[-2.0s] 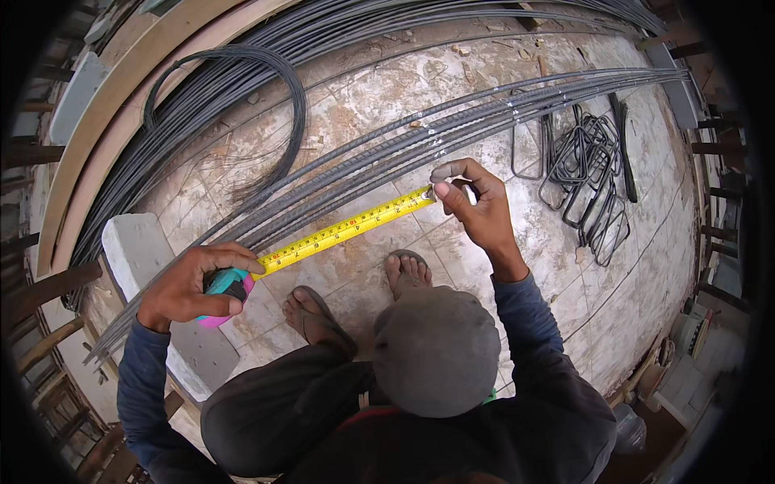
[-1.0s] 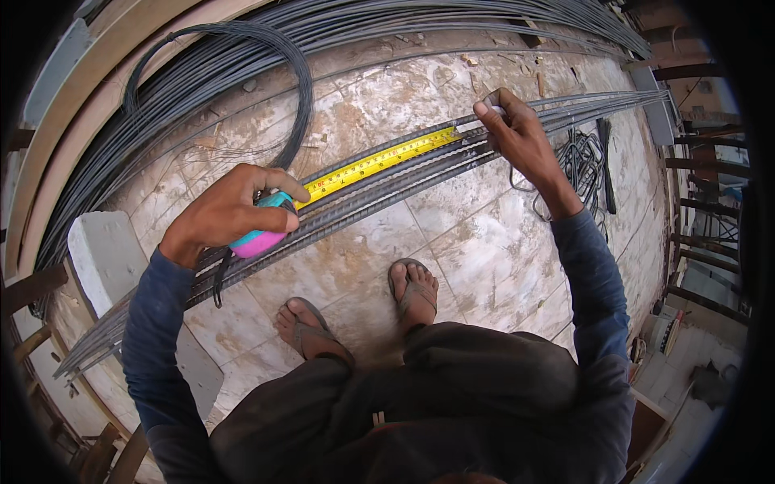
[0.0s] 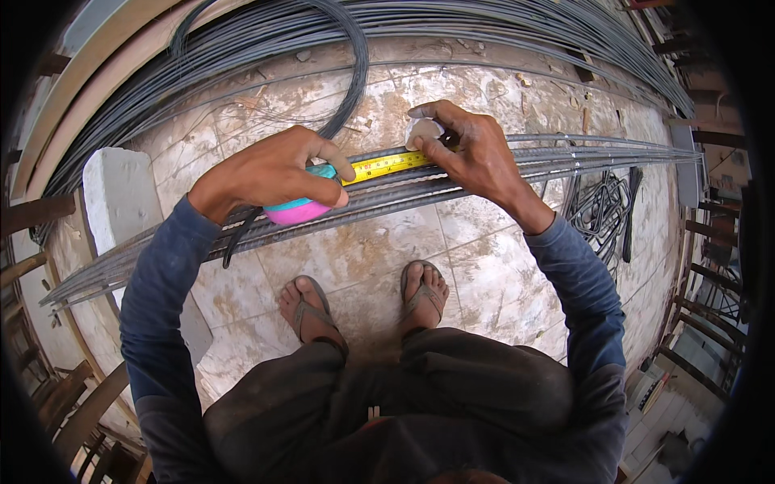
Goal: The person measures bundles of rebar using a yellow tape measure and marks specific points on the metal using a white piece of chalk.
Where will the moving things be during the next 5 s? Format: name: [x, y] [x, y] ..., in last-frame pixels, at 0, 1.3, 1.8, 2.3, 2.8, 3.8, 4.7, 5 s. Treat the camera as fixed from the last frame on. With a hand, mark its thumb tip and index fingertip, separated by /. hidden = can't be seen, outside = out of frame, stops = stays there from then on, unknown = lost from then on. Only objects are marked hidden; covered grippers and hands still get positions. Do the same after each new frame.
teal and pink tape measure with yellow blade: [303, 196] [308, 195] [301, 142] [308, 111] [311, 108] [316, 116] [317, 123] [316, 156]
white piece of chalk: [424, 132] [428, 128] [439, 158] [419, 156] [430, 155] [449, 181] [449, 197] [448, 230]
left hand: [338, 203]/[343, 178] [343, 205]/[347, 181] [321, 147]/[305, 104] [344, 135]/[332, 100] [345, 135]/[333, 99] [353, 138]/[348, 107] [353, 140]/[348, 110] [359, 156]/[326, 100]
right hand: [421, 139]/[423, 118] [424, 139]/[423, 120] [437, 162]/[444, 142] [417, 159]/[424, 142] [429, 152]/[432, 144] [449, 183]/[458, 168] [451, 202]/[456, 180] [457, 230]/[453, 214]

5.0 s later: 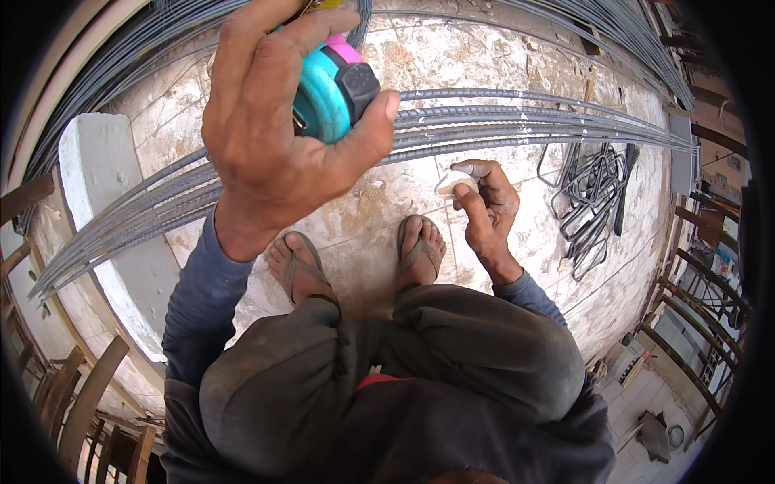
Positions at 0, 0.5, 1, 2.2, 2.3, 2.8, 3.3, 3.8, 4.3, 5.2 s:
teal and pink tape measure with yellow blade: [327, 91] [336, 190] hidden hidden hidden hidden hidden hidden [342, 203] [326, 260]
white piece of chalk: [455, 184] [475, 168] [471, 165] [434, 152] [433, 192] [436, 90] [435, 110] [446, 199] [410, 223] [384, 242]
left hand: [376, 94]/[347, 25] [361, 221]/[365, 191] [362, 138]/[370, 115] [376, 144]/[375, 116] [376, 143]/[375, 116] [376, 145]/[384, 117] [380, 145]/[387, 120] [376, 144]/[386, 118] [345, 223]/[341, 175] [340, 303]/[344, 222]
right hand: [464, 184]/[461, 168] [484, 168]/[481, 150] [475, 163]/[474, 147] [440, 160]/[445, 144] [436, 190]/[436, 176] [440, 96]/[442, 77] [436, 112]/[437, 94] [448, 202]/[444, 188] [413, 214]/[406, 217] [384, 260]/[374, 234]

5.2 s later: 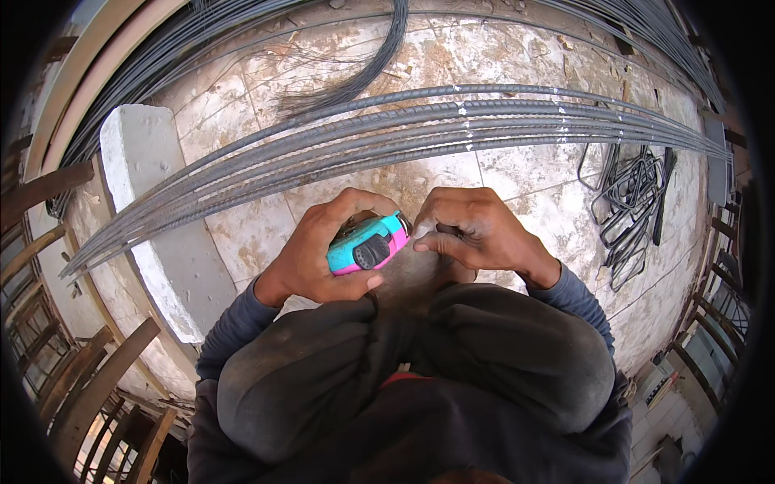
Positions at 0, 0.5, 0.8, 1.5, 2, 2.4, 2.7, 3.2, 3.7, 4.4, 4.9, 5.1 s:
teal and pink tape measure with yellow blade: [367, 244] [356, 242] [356, 239] [206, 189] [214, 186] [220, 181] [223, 182] [227, 179] stops
white piece of chalk: [425, 231] [447, 187] [461, 157] [492, 85] [509, 63] [520, 50] [467, 31] [346, 81] [334, 88] [316, 37] [293, 64] [329, 93]
left hand: [378, 288]/[386, 209] [360, 283]/[372, 212] [364, 285]/[373, 208] [208, 228]/[242, 155] [207, 209]/[237, 154] [214, 205]/[243, 146] [217, 202]/[245, 148] [220, 202]/[248, 144] [222, 201]/[249, 145] stops
right hand: [425, 249]/[416, 223] [409, 238]/[393, 209] [412, 238]/[395, 201] [483, 111]/[478, 80] [497, 92]/[502, 73] [499, 44]/[505, 47] [441, 38]/[448, 23] [342, 92]/[353, 86] [329, 102]/[326, 89] [306, 56]/[316, 40] [298, 80]/[295, 66] [324, 105]/[323, 85]

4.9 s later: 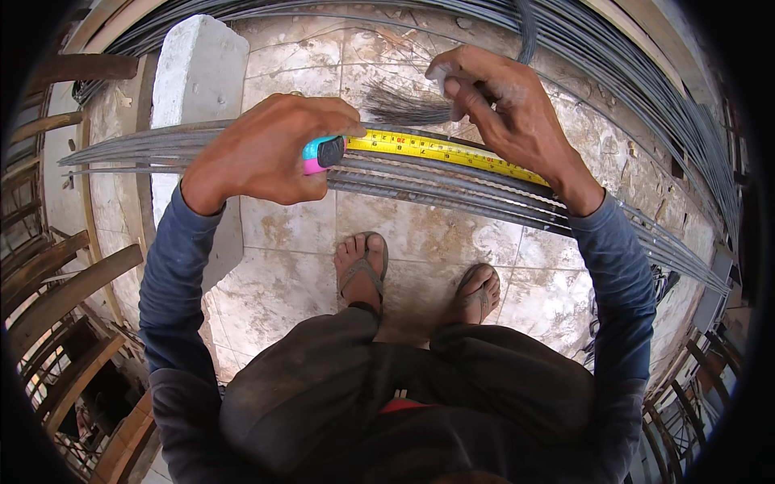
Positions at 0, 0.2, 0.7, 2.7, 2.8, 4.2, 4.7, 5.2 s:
teal and pink tape measure with yellow blade: [322, 154] [323, 152] [285, 147] [188, 195] [190, 204] [214, 193] stops
white piece of chalk: [443, 77] [459, 122] [465, 120] [649, 152] [651, 167] [580, 200] [525, 221] [468, 213]
left hand: [307, 174]/[356, 129] [306, 175]/[356, 130] [263, 171]/[312, 129] [182, 215]/[216, 185] [185, 222]/[219, 192] [202, 220]/[242, 195] stops
right hand: [443, 96]/[441, 79] [450, 132]/[454, 111] [455, 153]/[449, 115] [643, 158]/[648, 138] [644, 170]/[650, 154] [573, 205]/[581, 194] [515, 229]/[530, 213] [466, 221]/[472, 200]

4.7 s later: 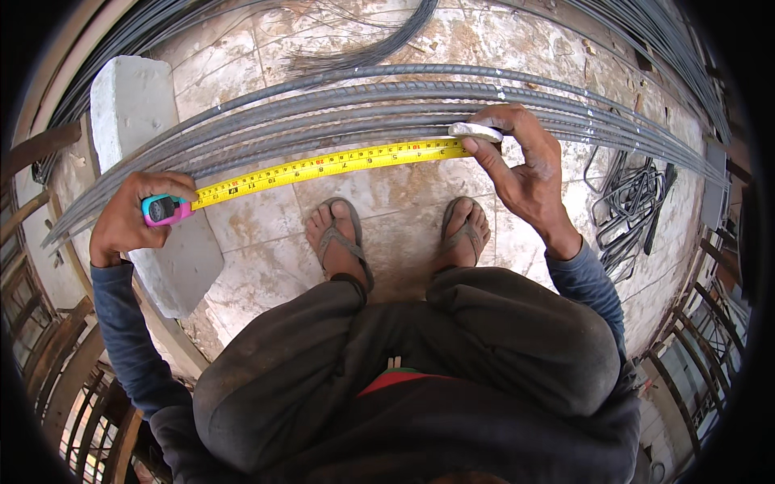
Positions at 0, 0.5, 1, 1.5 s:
white piece of chalk: [475, 132] [404, 140] [383, 142] [403, 113]
right hand: [467, 144]/[477, 121] [406, 151]/[401, 124] [396, 152]/[375, 130] [400, 127]/[395, 95]

